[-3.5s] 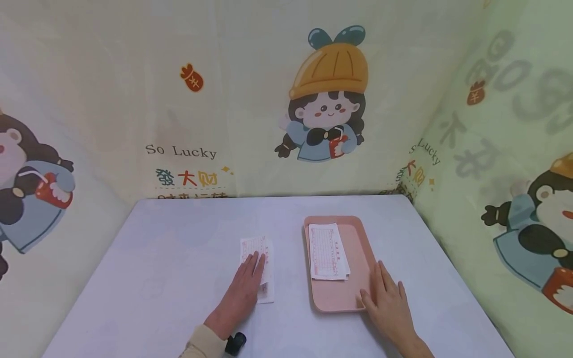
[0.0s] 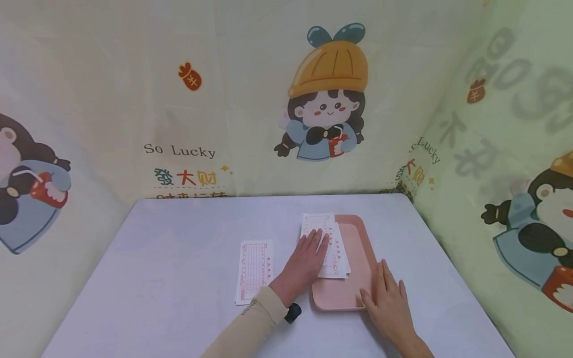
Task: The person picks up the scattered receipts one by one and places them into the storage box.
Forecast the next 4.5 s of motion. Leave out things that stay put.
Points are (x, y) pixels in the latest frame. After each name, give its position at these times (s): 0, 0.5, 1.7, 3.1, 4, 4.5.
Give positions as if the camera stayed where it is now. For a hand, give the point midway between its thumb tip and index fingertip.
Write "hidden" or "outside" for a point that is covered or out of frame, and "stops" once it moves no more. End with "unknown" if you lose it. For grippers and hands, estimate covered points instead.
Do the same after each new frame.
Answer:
white receipt with red print: (317, 240) (327, 244) (326, 250) stops
left hand: (322, 251) (333, 252) (333, 260) (270, 269) (269, 286) (269, 287)

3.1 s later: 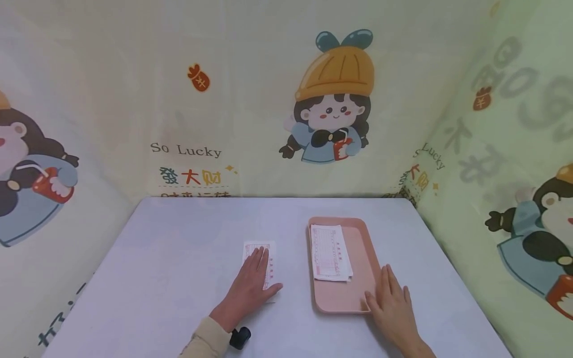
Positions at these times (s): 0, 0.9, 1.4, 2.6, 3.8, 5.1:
white receipt with red print: (259, 271) (259, 271) (259, 271) (258, 267) (256, 262) (283, 237)
left hand: (273, 270) (272, 287) (271, 288) (267, 285) (265, 272) (290, 250)

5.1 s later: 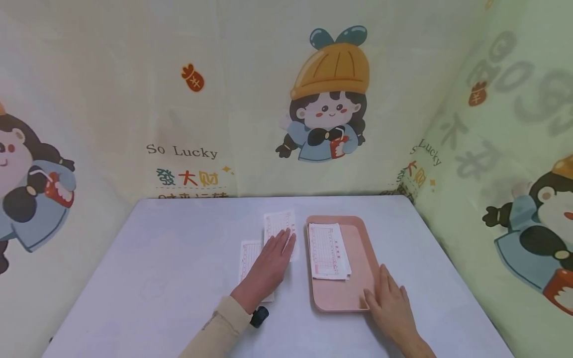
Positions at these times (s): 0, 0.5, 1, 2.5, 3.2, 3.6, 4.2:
white receipt with red print: (280, 237) (291, 236) (300, 239) (326, 248) stops
left hand: (287, 250) (298, 249) (307, 251) (336, 254) (340, 264) (326, 264) (304, 264)

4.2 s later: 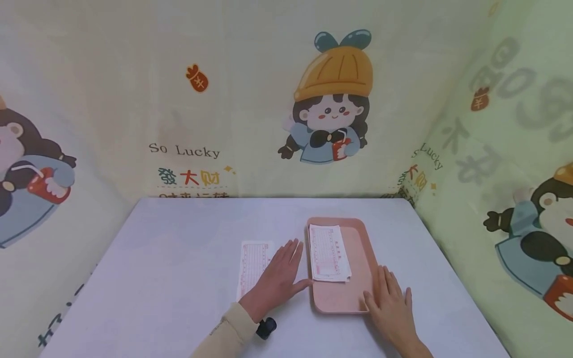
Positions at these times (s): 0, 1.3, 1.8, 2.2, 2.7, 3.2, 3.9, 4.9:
left hand: (306, 265) (268, 282) (266, 288) (265, 289) unknown

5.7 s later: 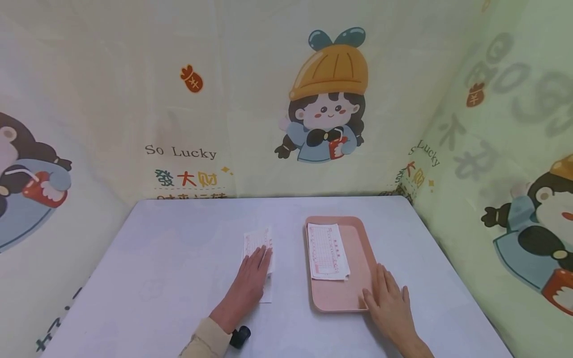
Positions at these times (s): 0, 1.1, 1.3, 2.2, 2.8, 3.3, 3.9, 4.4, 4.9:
white receipt with red print: (258, 255) (283, 236) (290, 236) (316, 241) (323, 246) (326, 250) stops
left hand: (264, 267) (289, 248) (295, 248) (324, 252) (332, 255) (335, 257) (339, 263) (321, 256) (305, 258)

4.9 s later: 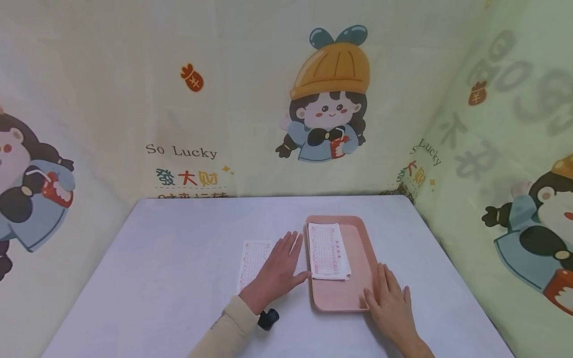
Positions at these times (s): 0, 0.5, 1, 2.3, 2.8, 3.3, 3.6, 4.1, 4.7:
left hand: (306, 257) (291, 259) (278, 262) (268, 286) (267, 285) (267, 285) (266, 284) (262, 279) (262, 271)

